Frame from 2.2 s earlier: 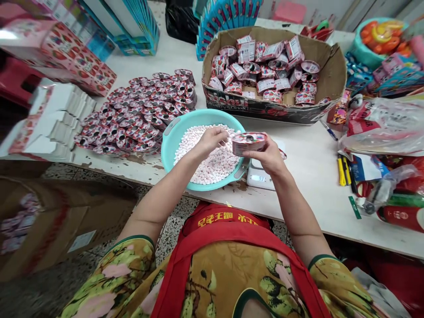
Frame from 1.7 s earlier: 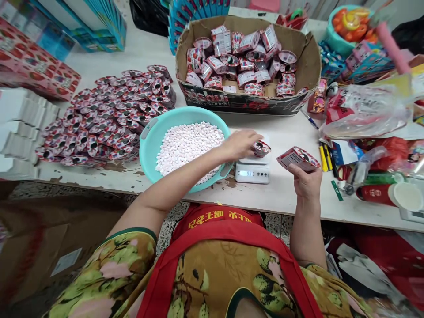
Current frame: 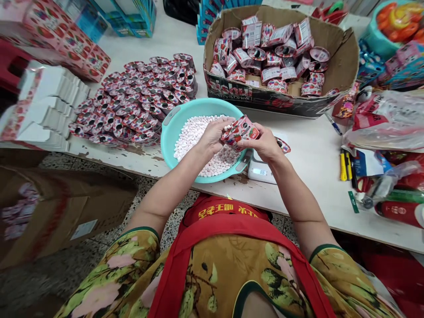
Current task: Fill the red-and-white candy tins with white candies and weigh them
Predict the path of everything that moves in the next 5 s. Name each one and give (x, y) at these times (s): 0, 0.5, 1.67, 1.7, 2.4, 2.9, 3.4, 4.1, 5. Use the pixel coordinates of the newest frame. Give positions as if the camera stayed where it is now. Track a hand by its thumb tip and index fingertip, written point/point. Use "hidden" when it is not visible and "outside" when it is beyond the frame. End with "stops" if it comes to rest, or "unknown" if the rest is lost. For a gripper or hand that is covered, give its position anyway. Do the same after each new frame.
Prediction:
red-and-white oval candy tin: (281, 146) (281, 146) (281, 146) (281, 146) (276, 144) (128, 132) hidden hidden hidden
red-and-white oval candy tin: (240, 132) (240, 138) (260, 152) (269, 154) (303, 166) (276, 146) stops
left hand: (237, 120)/(234, 120) (226, 103)/(225, 110) (220, 115)/(217, 116) (223, 120)/(219, 120) (271, 145)/(270, 145) (128, 136)/(119, 144) (169, 138)/(169, 149) (248, 125)/(236, 129) (256, 131)/(257, 129)
right hand: (237, 143)/(243, 130) (235, 150)/(243, 134) (249, 161)/(260, 146) (256, 162)/(268, 147) (292, 168)/(306, 165) (277, 152)/(291, 143) (312, 168)/(317, 167) (302, 169)/(305, 168) (301, 168)/(303, 167)

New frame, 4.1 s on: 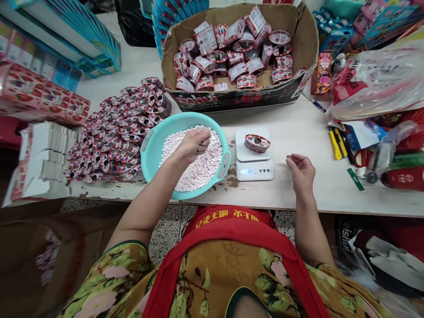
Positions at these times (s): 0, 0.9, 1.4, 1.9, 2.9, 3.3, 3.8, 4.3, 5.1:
red-and-white oval candy tin: (257, 143) (257, 143) (257, 143) (257, 143) (262, 145) (262, 136) (118, 184) (140, 169) hidden
left hand: (215, 130)/(206, 138) (227, 134)/(228, 132) (256, 138)/(263, 141) (217, 123)/(215, 119) (259, 138)/(263, 133) (252, 140)/(256, 136) (118, 188)/(108, 180) (149, 173)/(147, 166) (136, 157)/(134, 152)
right hand: (286, 159)/(292, 156) (286, 158)/(290, 156) (290, 160)/(294, 158) (288, 162)/(293, 160) (256, 150)/(266, 135) (250, 142)/(259, 122) (193, 163)/(191, 153) (206, 67)/(200, 50) (220, 87)/(223, 63)

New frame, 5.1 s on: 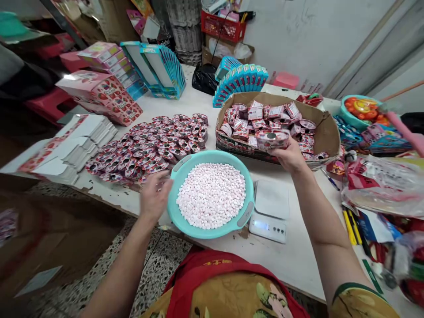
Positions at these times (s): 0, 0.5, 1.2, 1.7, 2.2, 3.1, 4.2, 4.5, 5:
red-and-white oval candy tin: (272, 139) (253, 182) (223, 188) (219, 187) (224, 185) (229, 186) (273, 195) stops
left hand: (170, 180)/(167, 173) (233, 181)/(226, 181) (208, 159)/(206, 165) (218, 159)/(211, 166) (225, 160)/(216, 163) (226, 153)/(227, 168) (238, 182)/(235, 175) (227, 194)/(224, 194) (219, 191)/(219, 189)
right hand: (266, 152)/(271, 136) (251, 188)/(257, 173) (215, 195)/(214, 182) (210, 195)/(213, 187) (213, 193)/(216, 183) (218, 191)/(220, 181) (268, 197)/(274, 189) (301, 198)/(303, 193) (303, 219)/(304, 216)

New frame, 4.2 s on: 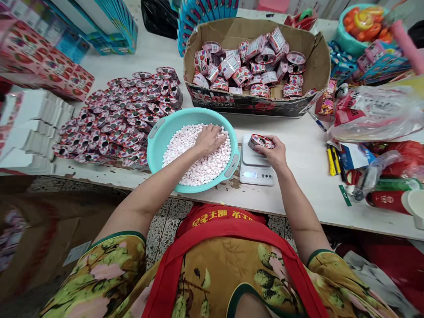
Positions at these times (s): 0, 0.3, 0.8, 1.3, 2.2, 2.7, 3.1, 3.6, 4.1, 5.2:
red-and-white oval candy tin: (261, 143) (260, 144) (260, 144) (261, 144) (214, 141) (264, 147) (263, 149) (263, 149) (263, 149) (219, 143)
left hand: (225, 137)/(222, 133) (215, 151)/(213, 153) (203, 147)/(204, 146) (220, 148)/(221, 148) (204, 122)/(203, 128) (210, 138)/(211, 133) (211, 138)/(211, 135) (215, 140)/(215, 137) (243, 138)/(244, 136) unknown
right hand: (255, 146)/(263, 138) (288, 138)/(290, 135) (289, 159)/(292, 157) (259, 154)/(270, 146) (210, 151)/(217, 138) (257, 151)/(267, 144) (286, 146)/(287, 146) (296, 164)/(299, 164) (290, 164)/(294, 162) (218, 151)/(219, 141)

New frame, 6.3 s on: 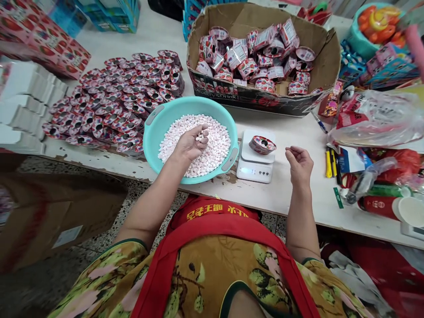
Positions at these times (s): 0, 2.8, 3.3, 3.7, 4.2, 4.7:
red-and-white oval candy tin: hidden hidden (223, 103) (211, 135) (205, 137) (210, 134)
left hand: (206, 127)/(205, 127) (198, 149)/(191, 140) (211, 132)/(207, 134) unknown
right hand: (286, 152)/(291, 148) (246, 59)/(257, 61) (225, 101)/(220, 98) (206, 143)/(203, 130) (196, 145)/(197, 135) (199, 141)/(201, 132)

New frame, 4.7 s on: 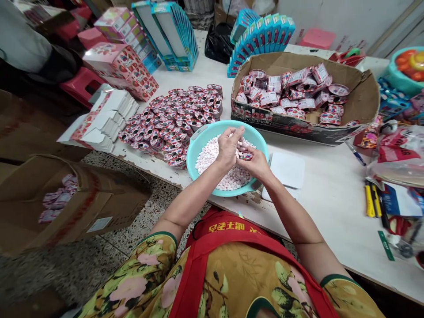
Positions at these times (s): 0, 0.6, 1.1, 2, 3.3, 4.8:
red-and-white oval candy tin: (244, 155) (246, 155) (251, 159) (292, 171) (298, 167) (158, 154)
left hand: (245, 120)/(237, 134) (248, 113)/(243, 131) (241, 111)/(239, 126) (242, 162)/(237, 162) (235, 164)/(233, 168) (162, 153)/(155, 152)
right hand: (235, 160)/(236, 151) (237, 158)/(238, 149) (244, 163)/(247, 151) (329, 179)/(334, 176) (292, 169)/(300, 163) (283, 97)/(282, 86)

